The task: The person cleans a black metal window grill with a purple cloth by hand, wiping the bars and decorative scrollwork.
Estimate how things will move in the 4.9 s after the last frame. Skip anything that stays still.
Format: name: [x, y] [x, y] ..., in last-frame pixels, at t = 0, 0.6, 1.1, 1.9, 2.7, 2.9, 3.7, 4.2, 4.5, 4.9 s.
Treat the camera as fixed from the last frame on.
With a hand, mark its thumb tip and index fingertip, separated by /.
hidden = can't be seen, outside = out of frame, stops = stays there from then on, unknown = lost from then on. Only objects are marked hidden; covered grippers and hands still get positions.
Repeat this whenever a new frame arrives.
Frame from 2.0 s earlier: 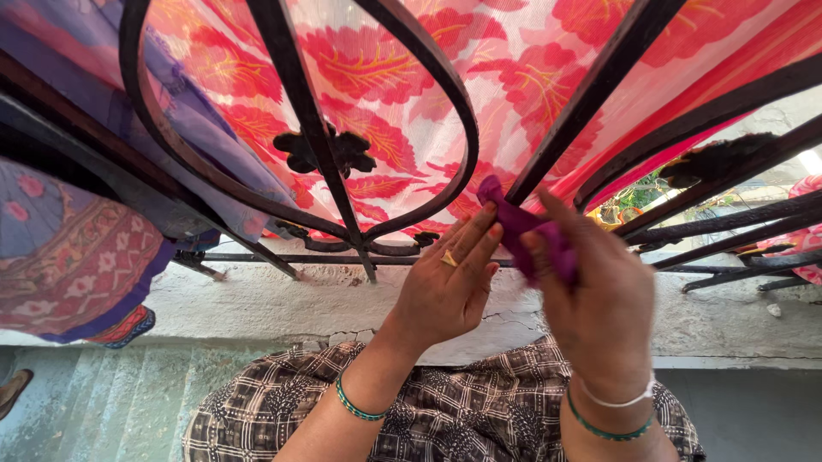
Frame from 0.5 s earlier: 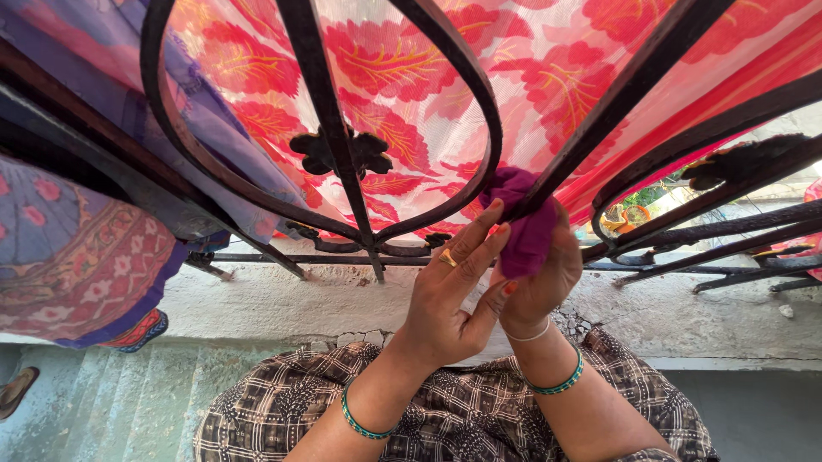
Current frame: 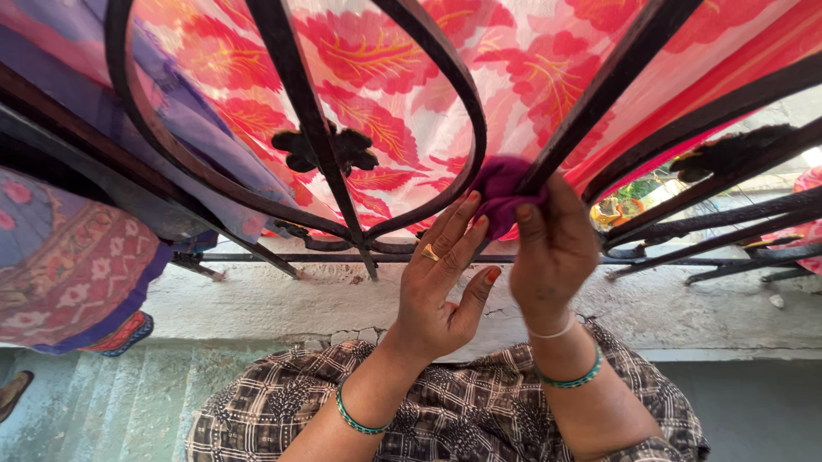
purple cleaning cloth: [507, 193] [490, 225] [491, 220] [517, 195] [486, 240] [515, 186] [486, 230] [573, 120] [514, 208] [481, 242]
left hand: [496, 268]/[485, 217] [472, 252]/[482, 230] [474, 253]/[483, 239] [463, 216]/[458, 189] [493, 192]/[489, 163] [472, 191]/[479, 162] [468, 204]/[466, 151] [453, 206]/[481, 168] [459, 213]/[481, 168] [465, 202]/[486, 172]
right hand: [526, 206]/[545, 173] [498, 237]/[507, 212] [504, 233]/[520, 205] [567, 174]/[540, 155] [521, 233]/[497, 213] [565, 175]/[536, 150] [526, 225]/[501, 212] [667, 79]/[602, 79] [567, 195]/[530, 182] [510, 243]/[493, 227]

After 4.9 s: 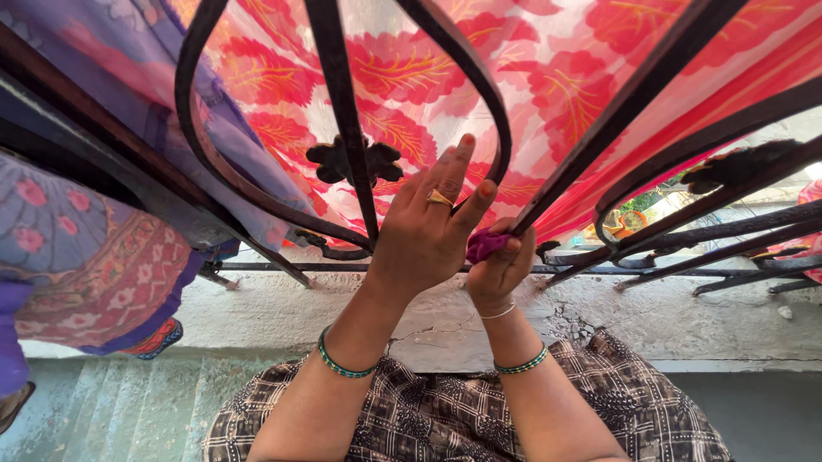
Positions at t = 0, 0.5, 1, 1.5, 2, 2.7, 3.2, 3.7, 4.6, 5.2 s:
purple cleaning cloth: [487, 245] [511, 210] [602, 112] [478, 260] [507, 221] [547, 179] [511, 212] [498, 228] [474, 275] [483, 267]
left hand: [472, 205]/[494, 176] [470, 213]/[482, 180] [466, 214]/[484, 179] [476, 227]/[481, 178] [458, 214]/[484, 182] [458, 214]/[485, 186] [489, 227]/[507, 201] [467, 220]/[478, 174] [448, 228]/[466, 177] [478, 271]/[487, 227]
right hand: [515, 246]/[497, 231] [550, 197]/[529, 191] [679, 91]/[607, 97] [496, 265]/[482, 250] [550, 207]/[528, 199] [618, 147]/[583, 153] [549, 210]/[524, 198] [524, 215]/[512, 212] [477, 269]/[476, 265] [478, 245]/[480, 237]

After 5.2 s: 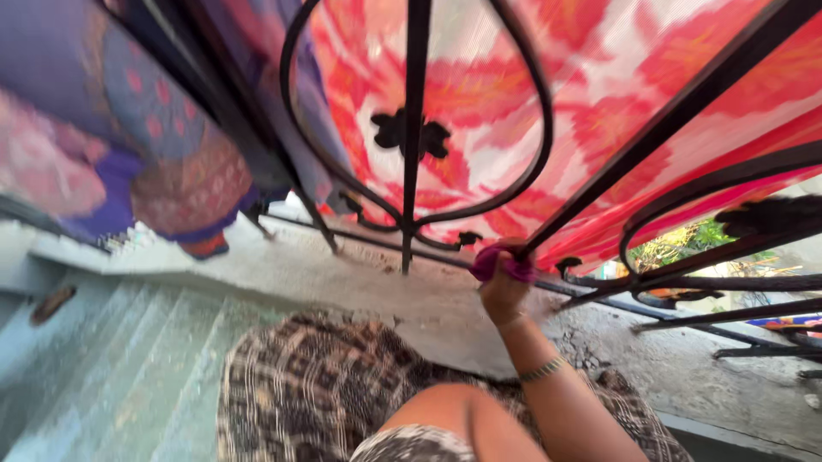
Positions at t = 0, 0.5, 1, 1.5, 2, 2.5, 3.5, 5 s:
purple cleaning cloth: [501, 266] [547, 223] [525, 246] [508, 252] [538, 229] [471, 227] [420, 218] [499, 199]
left hand: [497, 261]/[515, 220] [518, 269]/[530, 236] [528, 278]/[536, 256] [530, 301]/[538, 290] [504, 264]/[532, 226] [434, 209]/[449, 193] [401, 193]/[397, 181] [440, 240]/[425, 181]
right hand: [501, 244]/[505, 237] [568, 253]/[558, 212] [528, 239]/[535, 216] [523, 253]/[522, 228] [549, 245]/[571, 219] [465, 247]/[456, 232] [414, 237]/[411, 232] [590, 166]/[546, 172]

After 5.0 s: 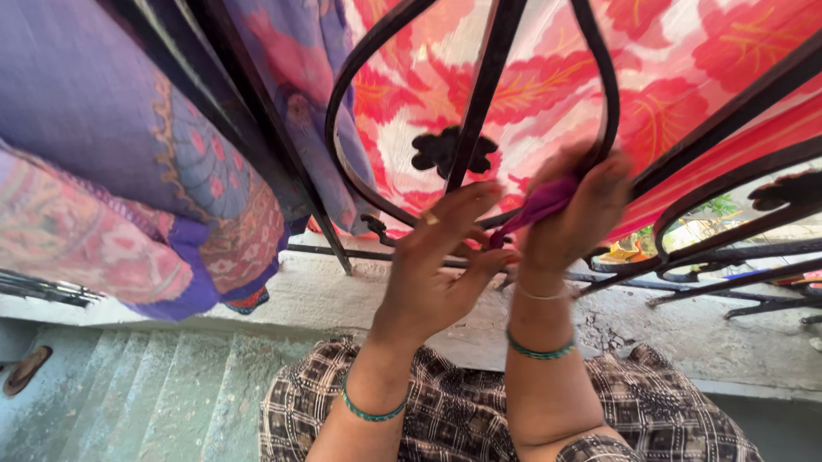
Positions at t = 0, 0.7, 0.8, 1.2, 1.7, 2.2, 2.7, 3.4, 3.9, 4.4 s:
purple cleaning cloth: [539, 205] [499, 209] [529, 209] [534, 183] [451, 244] [520, 149] [498, 233] [458, 215] [462, 226] [439, 190]
left hand: [504, 255]/[485, 200] [441, 225]/[431, 222] [442, 223]/[430, 217] [439, 222]/[431, 216] [454, 252]/[441, 248] [433, 219]/[422, 219] [487, 263]/[469, 213] [414, 212]/[424, 217] [456, 221]/[437, 186] [401, 227]/[398, 221]
right hand: [628, 164]/[583, 174] [549, 191]/[587, 162] [591, 128]/[634, 97] [565, 54]/[561, 53] [475, 211]/[474, 203] [630, 19]/[599, 45] [572, 183]/[524, 190] [492, 274]/[490, 253] [469, 275]/[465, 263] [463, 282]/[459, 275]

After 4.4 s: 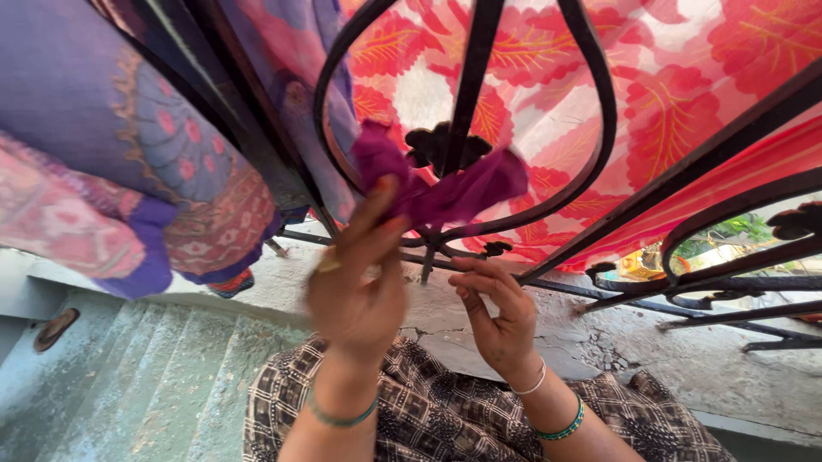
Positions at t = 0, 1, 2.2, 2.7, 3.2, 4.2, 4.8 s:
purple cleaning cloth: [437, 186] [447, 190] [431, 135] [437, 146] [431, 87] [447, 161] [448, 190]
left hand: [394, 222]/[389, 215] [418, 214]/[428, 193] [444, 268]/[400, 155] [424, 240]/[403, 171] [370, 217]/[372, 201] [430, 224]/[410, 150] [428, 204]/[419, 182]
right hand: [462, 286]/[457, 278] [441, 232]/[444, 211] [463, 152]/[481, 149] [450, 166]/[474, 170] [447, 97]/[481, 120] [475, 191]/[486, 181] [462, 205]/[477, 190]

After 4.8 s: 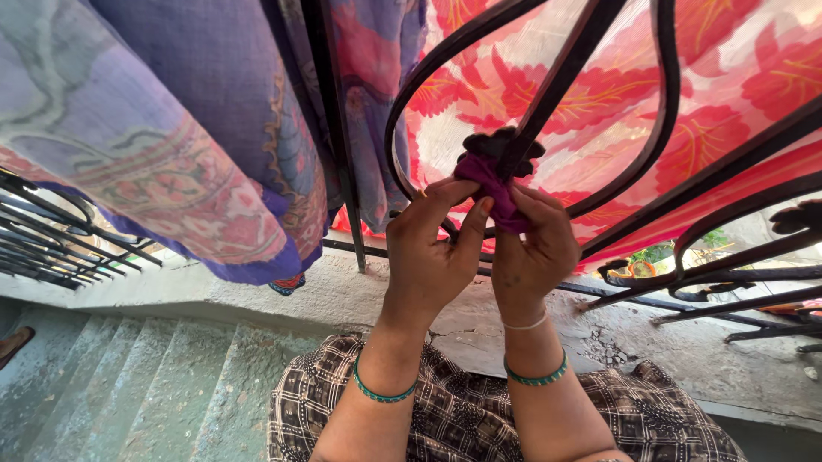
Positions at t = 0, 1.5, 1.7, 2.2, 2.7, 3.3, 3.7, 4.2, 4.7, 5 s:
purple cleaning cloth: [493, 190] outside [383, 27] [446, 40] [443, 142] [442, 202] [461, 251] [537, 153] [507, 191] [487, 143]
left hand: [482, 201]/[475, 182] [337, 190]/[341, 172] [345, 184]/[348, 171] [341, 194]/[340, 178] [350, 190]/[347, 176] [401, 189]/[406, 174] [455, 190]/[453, 162] [463, 194]/[446, 144] [464, 190]/[445, 143] [449, 183]/[436, 139]
right hand: [499, 204]/[515, 190] outside [394, 113]/[373, 91] [468, 85]/[520, 18] [368, 152]/[402, 103] [418, 253]/[417, 209] [473, 263]/[467, 249] [552, 163]/[572, 154] [522, 186]/[529, 172] [491, 171]/[496, 163]

